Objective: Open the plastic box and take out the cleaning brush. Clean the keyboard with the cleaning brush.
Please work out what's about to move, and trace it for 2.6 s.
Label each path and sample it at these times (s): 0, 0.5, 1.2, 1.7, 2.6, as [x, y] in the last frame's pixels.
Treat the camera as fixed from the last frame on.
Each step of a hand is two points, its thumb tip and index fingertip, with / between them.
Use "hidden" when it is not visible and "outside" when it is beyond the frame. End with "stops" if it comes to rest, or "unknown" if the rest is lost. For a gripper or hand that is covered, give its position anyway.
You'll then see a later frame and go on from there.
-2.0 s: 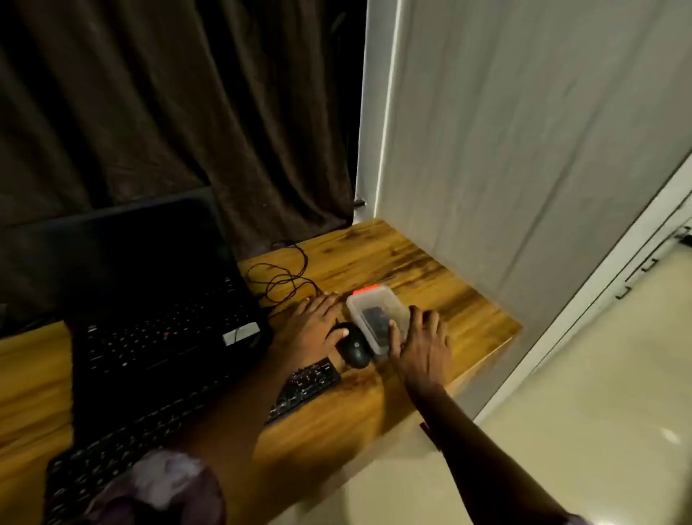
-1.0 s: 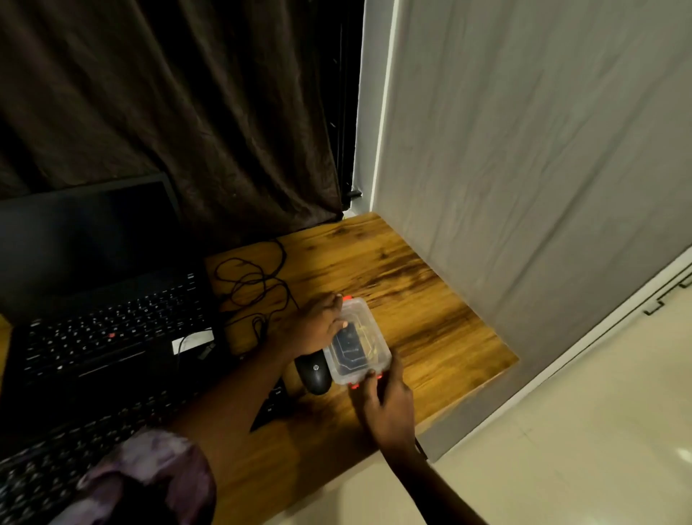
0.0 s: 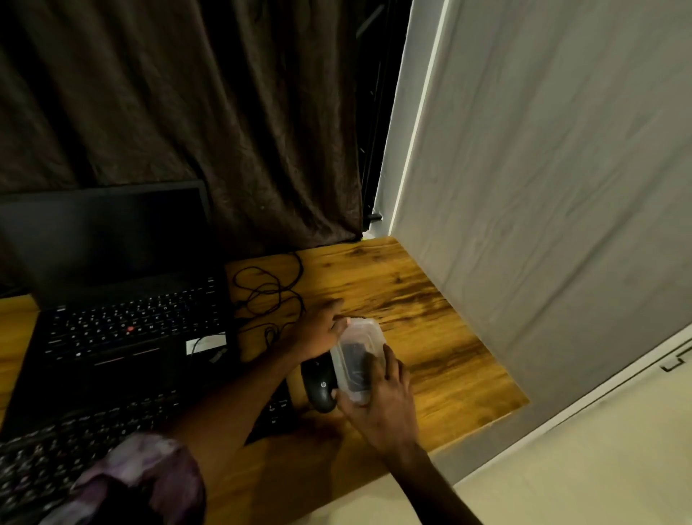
clear plastic lid: [360, 358] [408, 342] [407, 357] [399, 351] [406, 355]
black cleaning brush: [356, 368] [356, 368] [358, 371] [359, 358] [258, 358]
left hand: [348, 317]/[345, 303] [357, 324]/[356, 326] [370, 363]/[360, 337] [368, 364]/[365, 328] [254, 366]/[255, 349]
right hand: [337, 391]/[369, 351] [428, 346]/[411, 346] [424, 363]/[437, 357] [397, 344]/[397, 335] [263, 368]/[255, 357]

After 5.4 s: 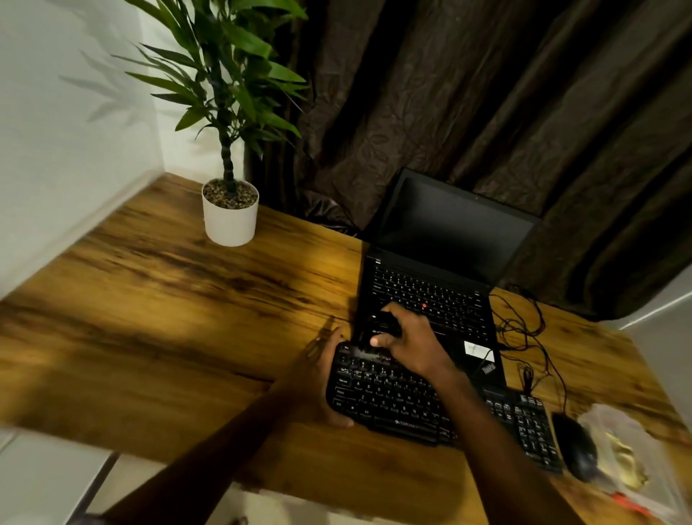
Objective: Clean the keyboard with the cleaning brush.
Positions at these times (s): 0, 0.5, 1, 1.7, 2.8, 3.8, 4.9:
black cleaning brush: [381, 330] [399, 335] [409, 338] [420, 341] [425, 343] [456, 350] [460, 354]
left hand: [359, 423]/[339, 321] [360, 421]/[341, 326] [359, 423]/[344, 328] [360, 423]/[343, 330] stops
right hand: [374, 340]/[375, 317] [391, 347]/[394, 327] [402, 350]/[404, 328] [411, 353]/[414, 333] [419, 355]/[422, 336] [449, 362]/[453, 343] [453, 365]/[456, 348]

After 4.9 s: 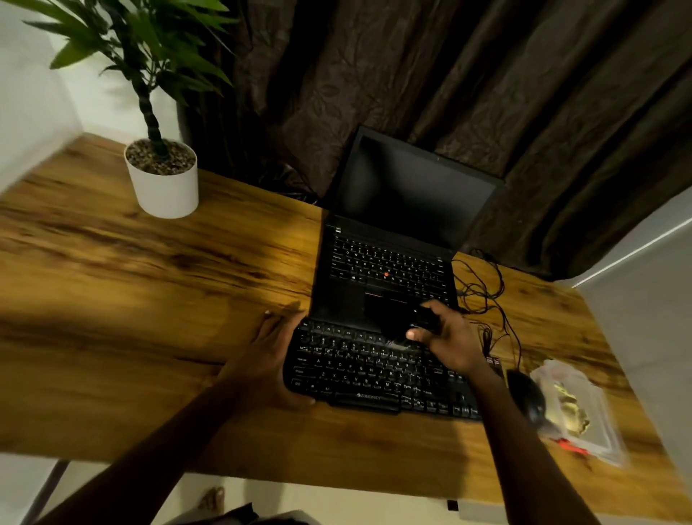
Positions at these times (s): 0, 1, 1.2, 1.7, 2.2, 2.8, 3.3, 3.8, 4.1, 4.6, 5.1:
black cleaning brush: [418, 323] [411, 319] [393, 316] [380, 309] [359, 307] [324, 305] [312, 306] [319, 309] [333, 310] [347, 314] [355, 315]
right hand: [411, 334]/[415, 316] [402, 331]/[406, 312] [384, 328]/[388, 309] [371, 323]/[376, 306] [352, 321]/[355, 303] [315, 318]/[316, 298] [305, 319]/[306, 300] [311, 324]/[312, 304] [327, 324]/[325, 302] [339, 328]/[338, 306] [346, 332]/[345, 307]

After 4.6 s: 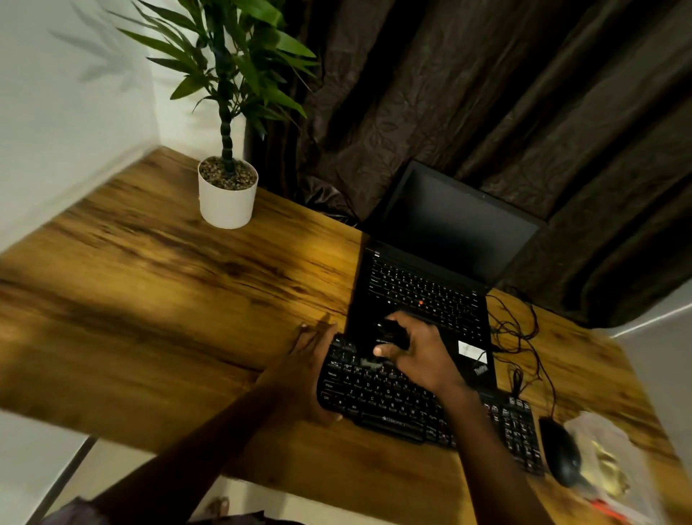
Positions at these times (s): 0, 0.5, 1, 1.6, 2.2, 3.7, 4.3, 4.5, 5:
black cleaning brush: [386, 338] [393, 340] [408, 344] [415, 347] [430, 356] [475, 369] [490, 375] stops
left hand: [343, 417]/[334, 320] [342, 418]/[334, 321] [344, 419]/[335, 322] [343, 421]/[336, 324] [343, 423]/[337, 325] [354, 428]/[342, 326] stops
right hand: [377, 351]/[378, 329] [383, 356]/[384, 331] [398, 358]/[401, 336] [404, 360]/[408, 339] [423, 368]/[426, 349] [467, 384]/[470, 366] [482, 388]/[486, 370] stops

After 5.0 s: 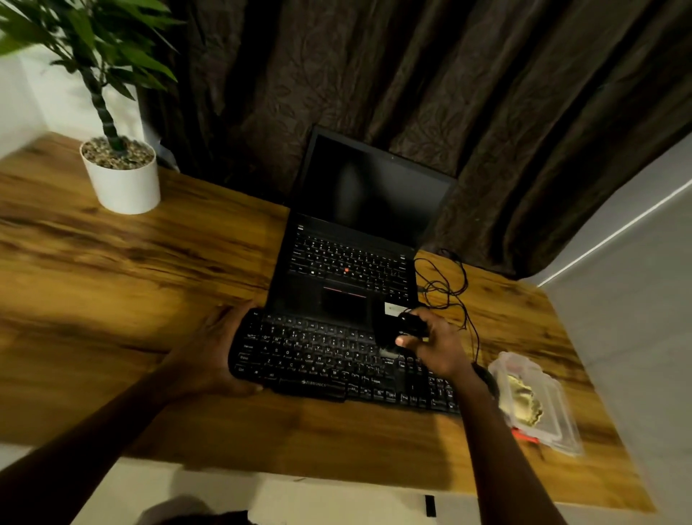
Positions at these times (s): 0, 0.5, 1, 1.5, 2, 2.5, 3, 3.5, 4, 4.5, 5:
black cleaning brush: [407, 328] [394, 326] [377, 321] [355, 315] [324, 306] [290, 303] [276, 301] [266, 304] [261, 307] stops
left hand: [263, 392]/[253, 297] [262, 392]/[252, 299] [262, 389]/[251, 297] [262, 387]/[248, 294] [258, 387]/[247, 292] stops
right hand: [398, 340]/[402, 321] [386, 338]/[390, 319] [370, 332]/[373, 315] [347, 327]/[348, 308] [316, 320]/[318, 301] [281, 316]/[285, 296] [267, 312]/[271, 291] [254, 316]/[259, 293] [251, 320]/[252, 297] [249, 324]/[248, 306] [257, 323]/[256, 303]

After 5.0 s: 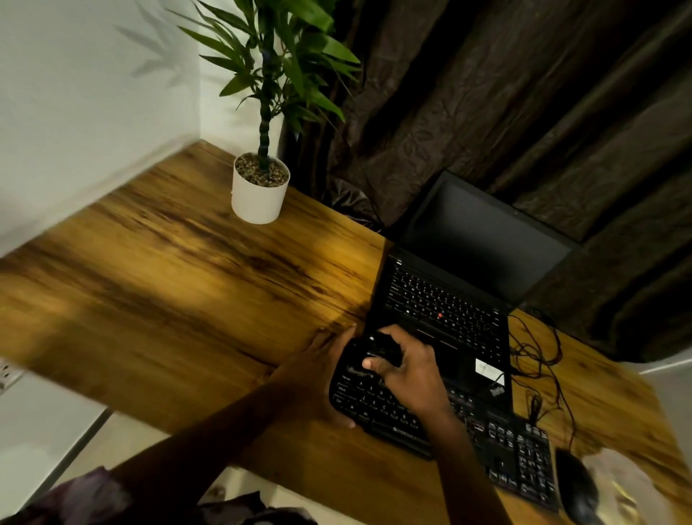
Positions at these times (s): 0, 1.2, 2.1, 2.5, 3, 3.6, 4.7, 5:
black cleaning brush: [375, 351] [420, 368] [413, 363] [418, 365] [439, 375] [435, 376] [454, 385] [487, 399]
left hand: [356, 424]/[353, 323] [356, 425]/[354, 324] [355, 424]/[355, 324] [357, 422]/[356, 323] [356, 424]/[355, 323] [357, 425]/[353, 330] [361, 429]/[357, 333] [361, 428]/[361, 335]
right hand: [367, 361]/[371, 341] [408, 380]/[411, 358] [400, 375]/[405, 353] [406, 378]/[411, 354] [426, 389]/[432, 369] [424, 392]/[427, 367] [446, 399]/[454, 367] [482, 413]/[492, 382]

